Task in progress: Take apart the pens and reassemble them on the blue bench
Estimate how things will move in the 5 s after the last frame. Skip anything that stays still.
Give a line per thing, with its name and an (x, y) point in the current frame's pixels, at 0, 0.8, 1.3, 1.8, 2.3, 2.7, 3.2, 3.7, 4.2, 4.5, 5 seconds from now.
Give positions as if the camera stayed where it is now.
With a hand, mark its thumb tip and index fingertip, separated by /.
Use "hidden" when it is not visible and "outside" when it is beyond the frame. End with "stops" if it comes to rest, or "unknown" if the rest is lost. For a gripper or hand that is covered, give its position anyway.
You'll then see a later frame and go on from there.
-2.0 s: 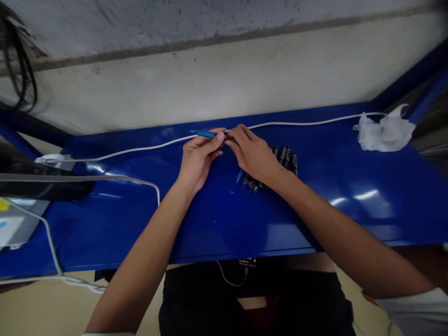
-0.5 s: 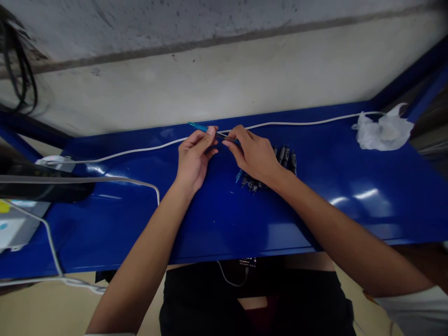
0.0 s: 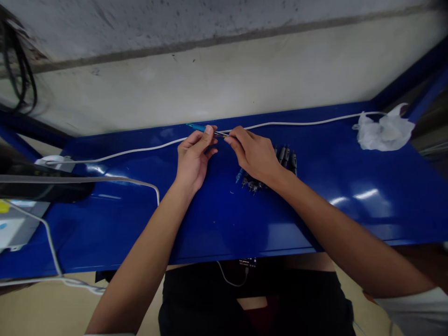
blue retractable pen: (219, 133) (218, 132) (254, 140) (264, 144) (263, 142) (259, 145) (246, 151) (235, 128) (234, 118) (231, 123) (306, 129)
left hand: (213, 126)/(213, 135) (210, 124)/(212, 133) (184, 115)/(209, 128) (197, 117)/(216, 132) (202, 117)/(218, 133) (202, 116)/(218, 134) (204, 117)/(221, 135) (203, 117)/(218, 134) (201, 116)/(220, 135) (205, 118)/(220, 136) (256, 164)/(260, 145)
right hand: (228, 140)/(228, 141) (227, 129)/(230, 136) (268, 91)/(251, 121) (280, 98)/(274, 128) (280, 99)/(275, 125) (269, 100)/(269, 124) (253, 112)/(264, 135) (254, 107)/(242, 120) (239, 117)/(227, 116) (233, 124)/(227, 121) (297, 154)/(288, 137)

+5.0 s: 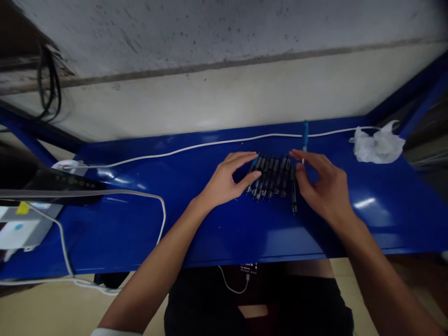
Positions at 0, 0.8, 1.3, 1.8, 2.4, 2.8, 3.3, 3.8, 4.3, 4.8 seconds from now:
blue retractable pen: (305, 144) hidden hidden hidden hidden hidden hidden hidden (287, 163) (287, 163)
blue retractable pen: (253, 164) (255, 159) (250, 159) (244, 155) (244, 154) (244, 154) (243, 154) (244, 152) (240, 167) (240, 167)
bunch of black pens: (273, 176) (277, 180) (270, 180) (264, 176) (265, 173) (266, 176) (266, 173) (265, 172) (261, 168) (261, 168)
left hand: (260, 174)/(263, 157) (273, 205)/(282, 175) (274, 207)/(275, 168) (271, 209)/(272, 162) (272, 201)/(269, 160) (269, 203)/(273, 163) (271, 189)/(269, 158) (268, 182)/(265, 157) (224, 143)/(226, 139) (231, 149)/(230, 145)
right hand: (296, 166)/(289, 150) (273, 202)/(286, 161) (269, 198)/(265, 155) (264, 195)/(255, 151) (264, 193)/(258, 149) (272, 201)/(261, 152) (262, 199)/(257, 151) (263, 201)/(256, 153) (308, 144)/(297, 132) (304, 144)/(296, 136)

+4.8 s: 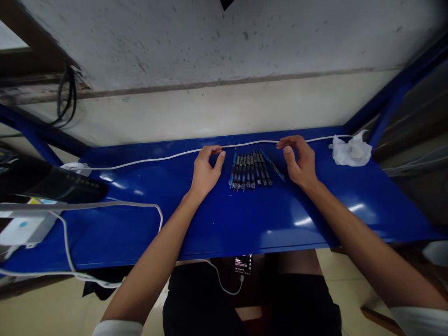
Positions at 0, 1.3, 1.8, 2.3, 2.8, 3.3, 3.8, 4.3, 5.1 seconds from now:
blue retractable pen: (233, 169) (233, 164) (222, 152) (221, 149) (236, 186) (230, 197) (232, 202) stops
left hand: (225, 153)/(224, 149) (231, 172)/(234, 163) (220, 157)/(223, 153) (229, 160)/(236, 153) (232, 200)/(237, 189) (222, 195)/(233, 186) (218, 194)/(229, 185) (218, 193)/(224, 187) (217, 195)/(218, 189)
right hand: (285, 149)/(280, 143) (267, 157)/(272, 165) (267, 156)/(272, 164) (255, 158)/(255, 152) (241, 195)/(235, 193) (235, 204)/(232, 213) (233, 204)/(228, 211) (232, 204)/(228, 213) (230, 206)/(229, 215)

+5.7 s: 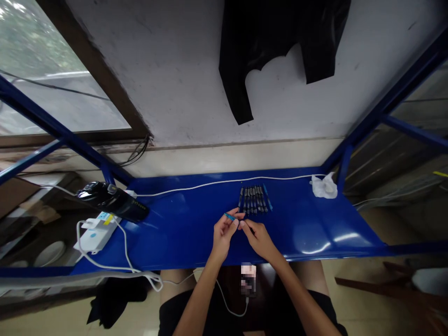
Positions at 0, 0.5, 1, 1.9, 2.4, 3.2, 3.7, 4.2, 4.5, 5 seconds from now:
blue retractable pen: (239, 221) (238, 221) (238, 220) (238, 219) (238, 219) (234, 218) (227, 216) (219, 214) stops
left hand: (238, 220)/(238, 210) (240, 219)/(237, 217) (239, 219)/(236, 220) (239, 219)/(235, 221) (239, 219)/(235, 221) (232, 216)/(230, 217) (221, 214)/(225, 212) (211, 213)/(216, 210) (208, 213)/(214, 211) (213, 212)/(217, 211)
right hand: (241, 224)/(239, 231) (239, 226)/(242, 229) (241, 225)/(240, 228) (241, 224)/(242, 228) (242, 224)/(240, 226) (243, 224)/(241, 222) (241, 223)/(237, 223) stops

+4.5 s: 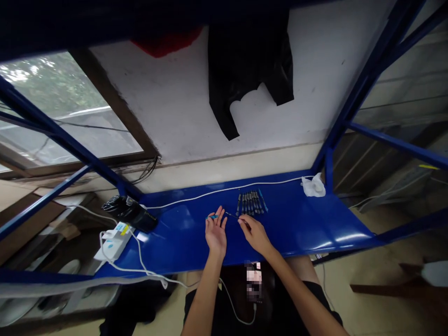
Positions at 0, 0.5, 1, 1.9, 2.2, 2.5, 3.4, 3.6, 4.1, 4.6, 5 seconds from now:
blue retractable pen: (218, 217) (220, 216) (226, 217) (232, 217) (218, 215) (221, 215) (240, 222) (240, 222) (239, 221) stops
left hand: (209, 215)/(215, 214) (214, 214)/(218, 214) (221, 214)/(223, 212) (234, 217)/(234, 219) (218, 214)/(221, 218) (221, 213)/(223, 217) (243, 224)/(242, 222) (243, 224)/(242, 222) (241, 221)/(240, 221) (240, 220)/(239, 219) (238, 219)/(239, 217)
right hand: (241, 221)/(237, 221) (239, 222)/(236, 222) (239, 223)/(236, 223) (240, 222)/(239, 222) (241, 220)/(241, 219) (242, 219)/(241, 221) (242, 223)/(245, 226) (241, 223)/(244, 227) (241, 222)/(244, 223) (240, 221)/(242, 224) (241, 221)/(243, 219)

